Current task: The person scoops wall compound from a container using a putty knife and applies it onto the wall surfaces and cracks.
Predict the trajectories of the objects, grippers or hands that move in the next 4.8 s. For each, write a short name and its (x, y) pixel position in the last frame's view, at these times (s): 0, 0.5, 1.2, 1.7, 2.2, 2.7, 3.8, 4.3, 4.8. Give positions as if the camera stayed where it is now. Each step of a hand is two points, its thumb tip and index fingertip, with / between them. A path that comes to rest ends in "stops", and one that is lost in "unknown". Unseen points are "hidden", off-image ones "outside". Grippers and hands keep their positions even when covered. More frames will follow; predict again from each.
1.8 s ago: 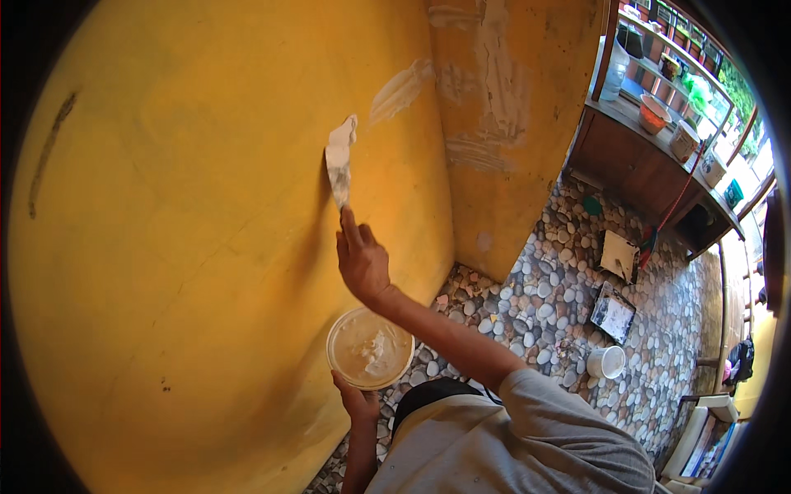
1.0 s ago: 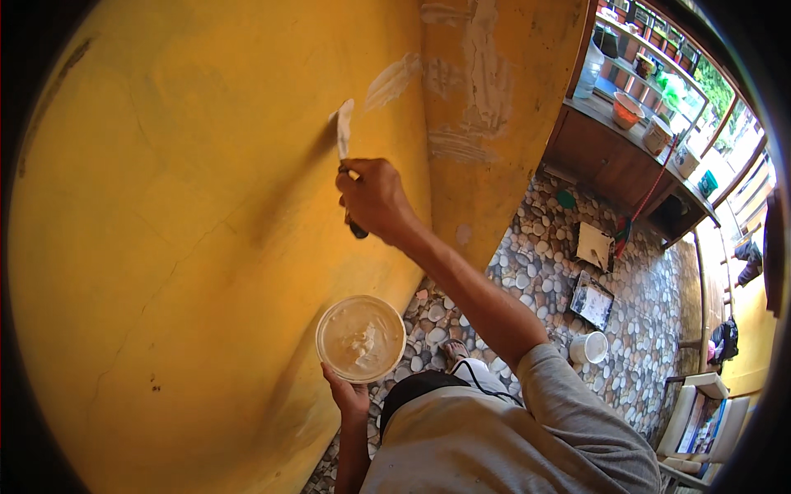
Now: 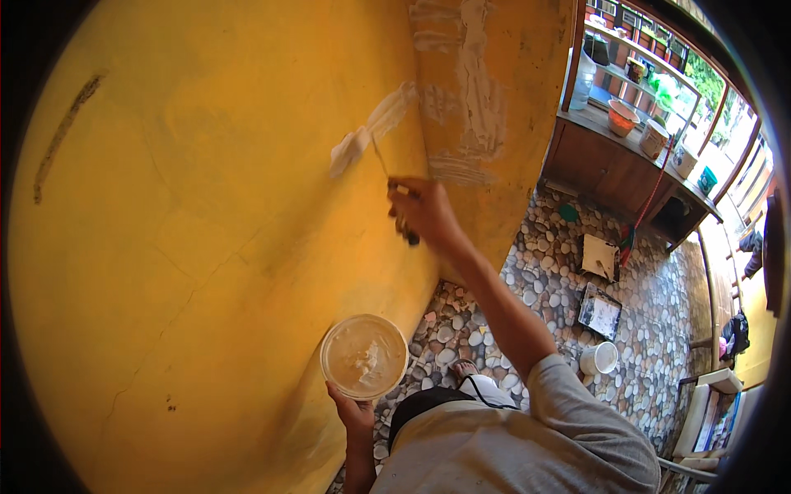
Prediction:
putty knife with black handle: (392, 184) (373, 169) (309, 217) (407, 156) (365, 212) (374, 158) (396, 154) (320, 263) (276, 260)
round plastic tub of wall compound: (365, 357) (366, 358) (361, 362) (358, 366) (356, 367) (358, 365) (358, 366) (357, 369) (351, 387)
right hand: (389, 195)/(386, 188) (372, 175)/(367, 176) (303, 236)/(307, 236) (405, 161)/(399, 158) (373, 215)/(365, 210) (377, 164)/(372, 172) (397, 159)/(391, 161) (326, 278)/(320, 259) (270, 297)/(278, 264)

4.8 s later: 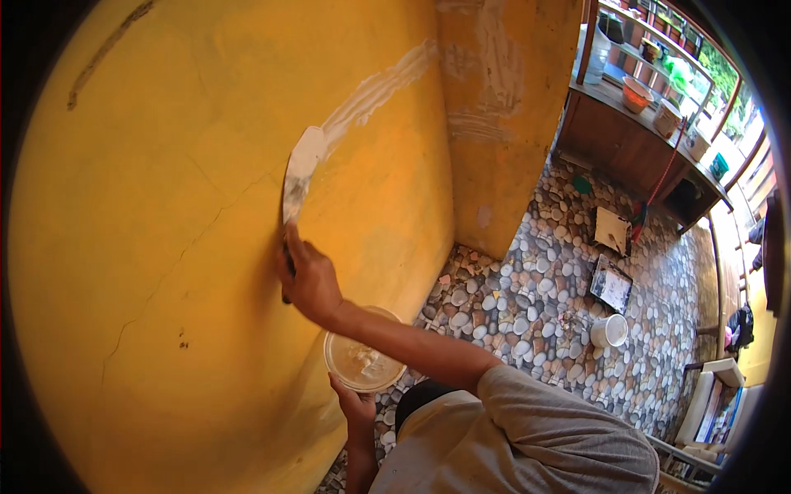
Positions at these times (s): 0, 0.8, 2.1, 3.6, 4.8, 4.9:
putty knife with black handle: (290, 221) (326, 192) (280, 237) (290, 207) (279, 303) (337, 246)
round plastic tub of wall compound: (366, 352) (357, 354) (341, 371) hidden (343, 376) (341, 378)
left hand: (330, 378)/(342, 361) (319, 380)/(334, 363) (303, 394)/(319, 377) unknown
right hand: (284, 259)/(293, 225) (326, 205)/(322, 198) (275, 275)/(281, 243) (281, 214)/(290, 223) (282, 315)/(281, 293) (341, 260)/(338, 243)

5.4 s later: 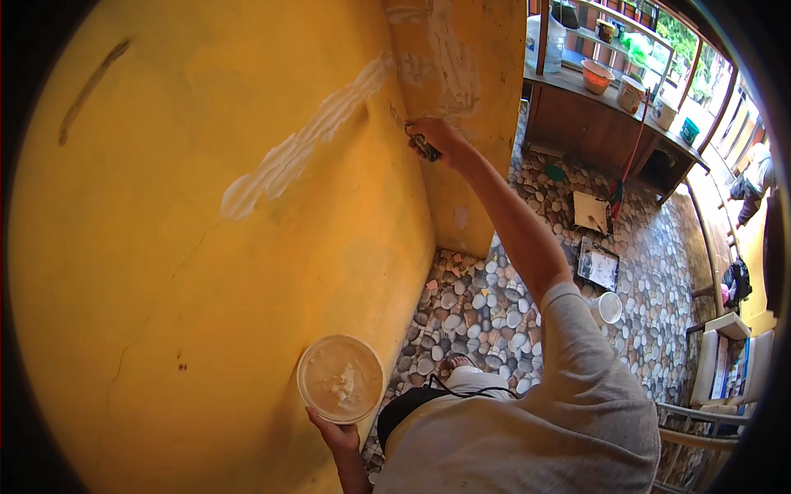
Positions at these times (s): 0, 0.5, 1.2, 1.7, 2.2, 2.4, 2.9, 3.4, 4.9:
putty knife with black handle: (409, 130) (399, 102) (342, 162) (267, 219) (252, 266) (283, 259) (259, 217) (282, 186) (260, 200)
round plastic tub of wall compound: (340, 379) (352, 374) (349, 387) (333, 419) (332, 420) (332, 417) (335, 412) (336, 407) (339, 397)
left hand: (307, 410)/(319, 390) (329, 406)/(329, 388) (318, 418)/(328, 397) (324, 450)/(309, 436) (342, 445)/(310, 438) (347, 440)/(310, 436) (307, 441)/(317, 422) (306, 435)/(317, 416) (314, 432)/(317, 412)
right hand: (408, 129)/(404, 130) (398, 102)/(394, 104) (340, 166)/(336, 165) (262, 231)/(262, 231) (255, 288)/(253, 264) (279, 271)/(279, 254) (252, 225)/(257, 238) (273, 186)/(283, 201) (266, 230)/(261, 200)

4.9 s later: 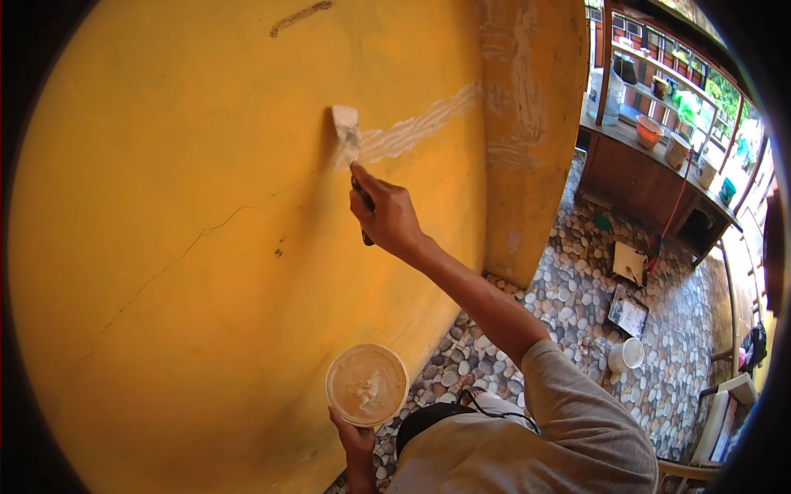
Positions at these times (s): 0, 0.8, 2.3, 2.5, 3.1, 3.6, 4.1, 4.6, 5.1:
putty knife with black handle: (355, 169) (369, 172) (367, 194) (367, 155) (378, 207) (363, 206) (380, 124) (380, 113) (396, 98)
round plastic tub of wall compound: (367, 385) (369, 383) (369, 381) (372, 379) (374, 378) stops
left hand: (334, 414)/(340, 396) (332, 406)/(347, 390) (332, 403)/(348, 387) (334, 400)/(350, 385) (335, 400)/(351, 384) (337, 398)/(354, 383) (346, 401)/(353, 385) (344, 399)/(355, 382) (341, 397)/(357, 381)
right hand: (355, 197)/(355, 169) (381, 198)/(369, 174) (378, 202)/(366, 185) (379, 181)/(370, 165) (390, 219)/(378, 202) (376, 220)/(363, 205) (381, 149)/(378, 124) (388, 136)/(381, 114) (397, 123)/(390, 105)

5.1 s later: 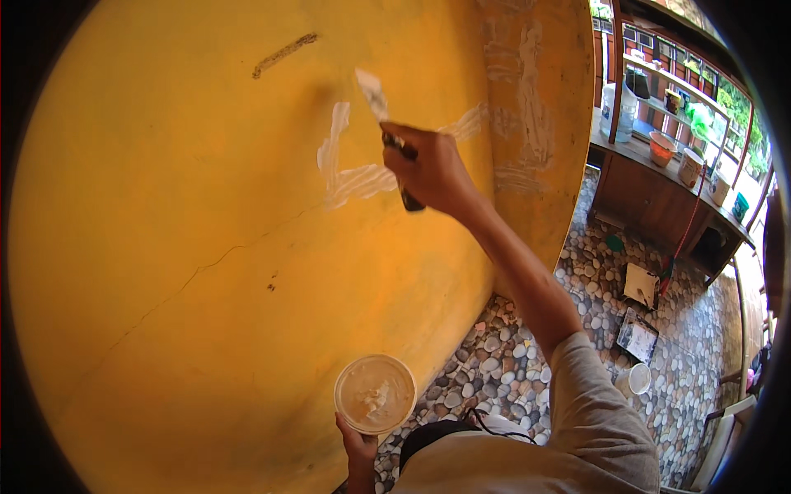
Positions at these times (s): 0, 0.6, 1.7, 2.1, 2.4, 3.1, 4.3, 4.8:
putty knife with black handle: (387, 130) (374, 127) (356, 203) (373, 73) (363, 193) (477, 345) (370, 236) (373, 254)
round plastic tub of wall compound: (374, 394) (376, 393) (378, 393) (379, 394) (377, 394) (373, 399) (369, 406) (367, 415)
left hand: (336, 414)/(353, 400) (336, 415)/(354, 400) (337, 413)/(355, 399) (338, 413)/(355, 398) (338, 416)/(354, 401) (334, 420)/(349, 404) (333, 431)/(345, 413) (334, 441)/(344, 423)
right hand: (387, 156)/(382, 137) (383, 151)/(375, 132) (368, 225)/(357, 211) (378, 99)/(376, 88) (365, 212)/(362, 199) (485, 346)/(474, 341) (372, 261)/(372, 234) (375, 278)/(375, 249)

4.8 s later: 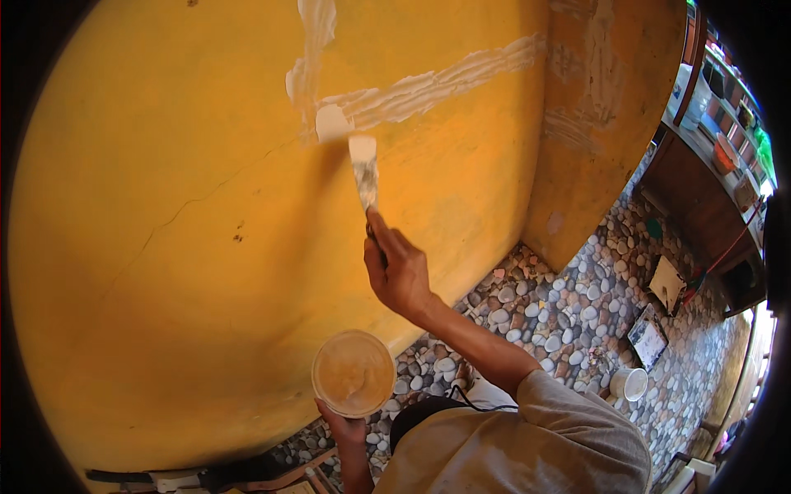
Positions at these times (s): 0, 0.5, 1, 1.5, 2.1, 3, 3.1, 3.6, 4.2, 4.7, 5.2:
putty knife with black handle: (371, 211) (351, 225) (390, 164) (393, 182) (395, 168) (390, 202) (414, 170) (422, 134) (308, 186) (442, 146) (405, 131)
round plastic tub of wall compound: (353, 373) (352, 368) (345, 373) (347, 367) (347, 363) (346, 357) (345, 357) (343, 358) (333, 368) (326, 376) (333, 376)
right hand: (371, 241)/(374, 206) (358, 249)/(357, 216) (384, 195)/(392, 165) (391, 210)/(395, 178) (396, 201)/(395, 173) (389, 221)/(395, 193) (410, 190)/(417, 166) (422, 127)/(422, 144) (300, 180)/(302, 198) (444, 142)/(438, 139) (406, 120)/(405, 131)

